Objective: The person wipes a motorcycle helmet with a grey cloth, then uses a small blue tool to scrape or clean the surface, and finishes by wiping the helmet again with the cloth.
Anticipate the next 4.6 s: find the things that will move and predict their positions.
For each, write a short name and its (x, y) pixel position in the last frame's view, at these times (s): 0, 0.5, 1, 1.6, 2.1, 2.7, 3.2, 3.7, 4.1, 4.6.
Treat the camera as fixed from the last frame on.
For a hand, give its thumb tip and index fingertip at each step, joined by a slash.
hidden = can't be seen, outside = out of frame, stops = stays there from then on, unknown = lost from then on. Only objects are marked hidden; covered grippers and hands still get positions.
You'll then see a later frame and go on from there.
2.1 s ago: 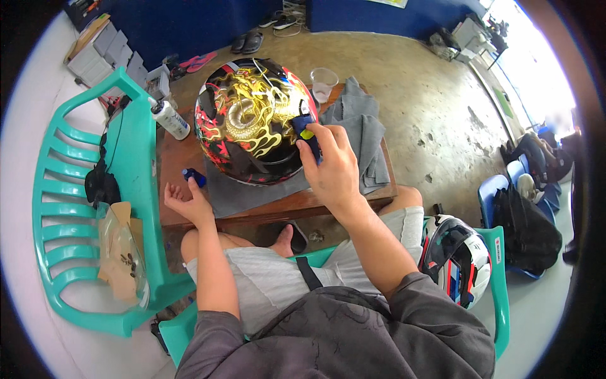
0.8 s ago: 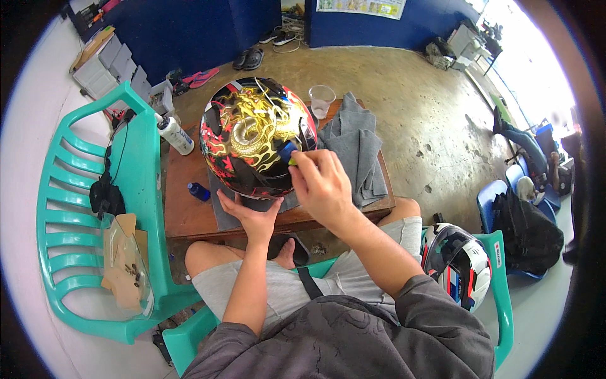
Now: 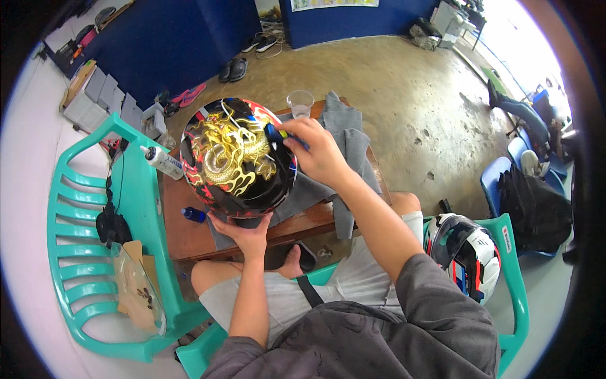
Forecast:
black motorcycle helmet with gold dragon design: (239, 158) (235, 160) (226, 165) (216, 167) (213, 170) (219, 169) (213, 171) (212, 172) (214, 173) (221, 171)
small blue and yellow applicator tool: (283, 135) (285, 143) (279, 153) (285, 160) (286, 170) (294, 154) (274, 155) (276, 149) (276, 143) (272, 126)
left hand: (270, 213)/(208, 213) (264, 216)/(207, 215) (257, 223)/(209, 217) (248, 229)/(214, 219) (239, 236)/(219, 220) (246, 228)/(228, 218) (248, 232)/(219, 220) (249, 232)/(219, 221) (248, 231)/(222, 222) (252, 228)/(226, 219)
right hand: (288, 142)/(279, 128) (286, 153)/(285, 138) (282, 163)/(282, 148) (281, 170)/(287, 155) (282, 178)/(287, 162) (289, 157)/(285, 153) (276, 167)/(271, 152) (279, 158)/(279, 145) (280, 153)/(276, 139) (273, 134)/(268, 123)

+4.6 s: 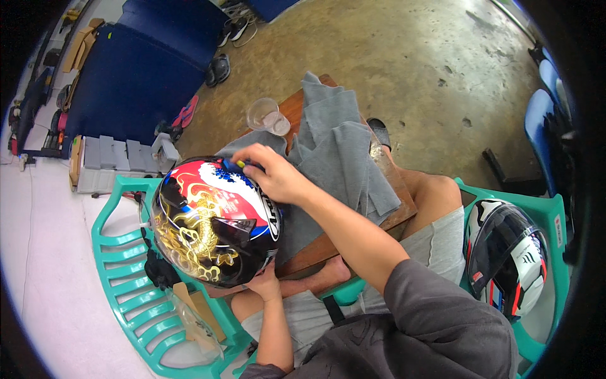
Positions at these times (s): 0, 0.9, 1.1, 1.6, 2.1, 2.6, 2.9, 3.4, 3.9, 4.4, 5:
black motorcycle helmet with gold dragon design: (216, 222) (231, 203) (227, 206) (234, 194) (232, 197) (229, 198) (229, 200) (226, 203) (228, 203) (232, 197) (232, 197)
small blue and yellow applicator tool: (241, 164) (227, 156) (210, 217) (204, 185) (191, 249) (201, 250) (236, 273) (223, 273) (189, 247) (225, 260) (268, 259)
left hand: (272, 256)/(244, 255) (282, 248)/(227, 258) (281, 250)/(228, 256) (287, 239)/(231, 253) (290, 241)/(233, 252) (291, 240)/(233, 250) (290, 241)/(234, 249) (290, 240)/(231, 251) (291, 240)/(233, 250) (289, 240)/(233, 251) (284, 244)/(230, 252)
right hand: (245, 173)/(234, 163) (230, 169)/(226, 154) (227, 227)/(210, 215) (208, 194)/(199, 174) (207, 258)/(188, 249) (221, 256)/(200, 257) (252, 276)/(234, 280) (234, 278)/(228, 271) (210, 252)/(197, 256) (247, 257)/(221, 273) (283, 255)/(263, 273)

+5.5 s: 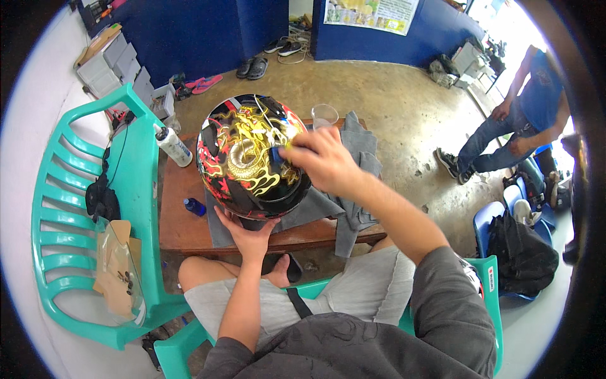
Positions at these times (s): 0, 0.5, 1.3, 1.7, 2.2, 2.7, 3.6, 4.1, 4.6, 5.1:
small blue and yellow applicator tool: (285, 149) (292, 120) (269, 196) (311, 154) (251, 180) (292, 156) (219, 183) (295, 126) (248, 202) (238, 191)
left hand: (277, 219)/(215, 206) (277, 220)/(214, 205) (269, 217)/(213, 205) (273, 220)/(212, 205) (267, 217)/(225, 198) (274, 218)/(214, 204) (274, 215)/(225, 197) (282, 217)/(219, 206) (290, 214)/(227, 202) (293, 213)/(231, 199)
right hand: (299, 165)/(282, 156) (303, 130)/(293, 117) (273, 214)/(268, 201) (308, 162)/(312, 148) (250, 203)/(248, 185) (293, 170)/(296, 156) (224, 204)/(216, 181) (291, 134)/(295, 120) (266, 212)/(250, 205) (251, 188)/(239, 199)

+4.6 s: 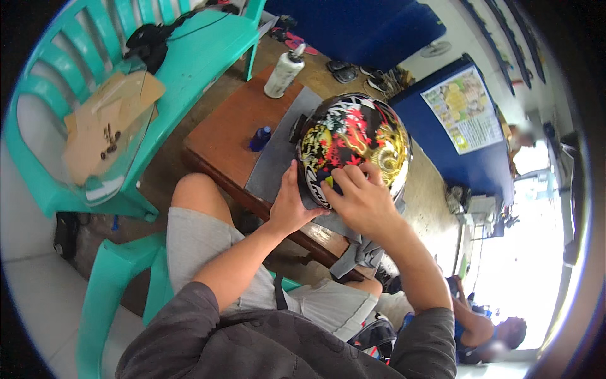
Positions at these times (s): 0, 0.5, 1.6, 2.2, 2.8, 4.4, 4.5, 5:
small blue and yellow applicator tool: (330, 183) (342, 172) hidden hidden (356, 186) (337, 121) (334, 142) (350, 107)
right hand: (338, 203)/(331, 187) (353, 179)/(334, 177) (323, 135)/(314, 139) (358, 140)/(336, 141) (363, 195)/(342, 188) (352, 139)/(342, 129) (349, 156)/(339, 147) (352, 116)/(346, 109)

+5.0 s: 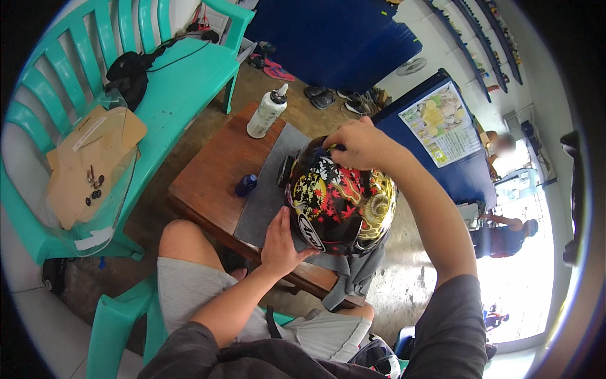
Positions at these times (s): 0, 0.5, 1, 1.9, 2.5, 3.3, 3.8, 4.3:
black motorcycle helmet with gold dragon design: (341, 195) (341, 194) (340, 196) (339, 193) (339, 193) (339, 193) (339, 193) (331, 185)
small blue and yellow applicator tool: (333, 147) (329, 196) (323, 233) (310, 290) (239, 215) (246, 211) stops
grey microfiber cloth: hidden hidden hidden (368, 260) (368, 260) (420, 264) (368, 216) (351, 220)
left hand: (317, 254)/(284, 208) (316, 253)/(285, 209) (309, 251)/(278, 209) (295, 247)/(267, 209) (220, 202)/(203, 178) (218, 201)/(201, 177) (284, 246)/(264, 204) (289, 240)/(276, 202)
right hand: (337, 157)/(330, 149) (337, 214)/(328, 195) (331, 166)/(332, 157) (304, 287)/(299, 279) (367, 259)/(375, 264) (422, 269)/(420, 257) (340, 245)/(386, 191) (321, 245)/(347, 207)

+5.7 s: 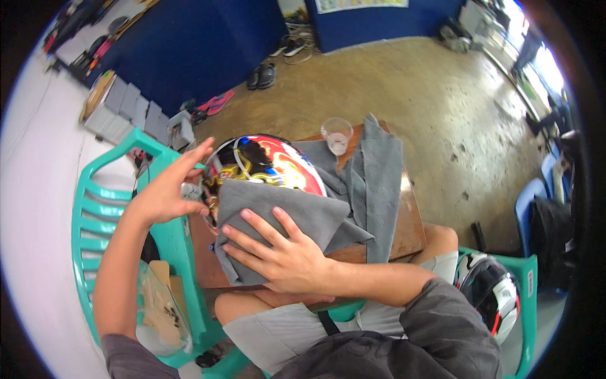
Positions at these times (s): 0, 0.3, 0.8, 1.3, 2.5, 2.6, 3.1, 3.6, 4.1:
grey microfiber cloth: (282, 226) (298, 186) (309, 181) (322, 215) (267, 219) (248, 213) (251, 213) (230, 211) (336, 186)
left hand: (207, 217)/(213, 135) (212, 212)/(212, 129) (207, 215)/(196, 134) (206, 215)/(197, 135) (230, 196)/(234, 115) (240, 191)/(248, 111) (238, 187)/(243, 105) (225, 195)/(233, 115) (219, 200)/(230, 120)
right hand: (259, 262)/(230, 231) (297, 176)/(291, 152) (311, 181)/(301, 164) (316, 202)/(320, 170) (282, 270)/(244, 250) (260, 248)/(235, 226) (240, 223)/(227, 196) (234, 239)/(220, 205) (324, 158)/(311, 160)

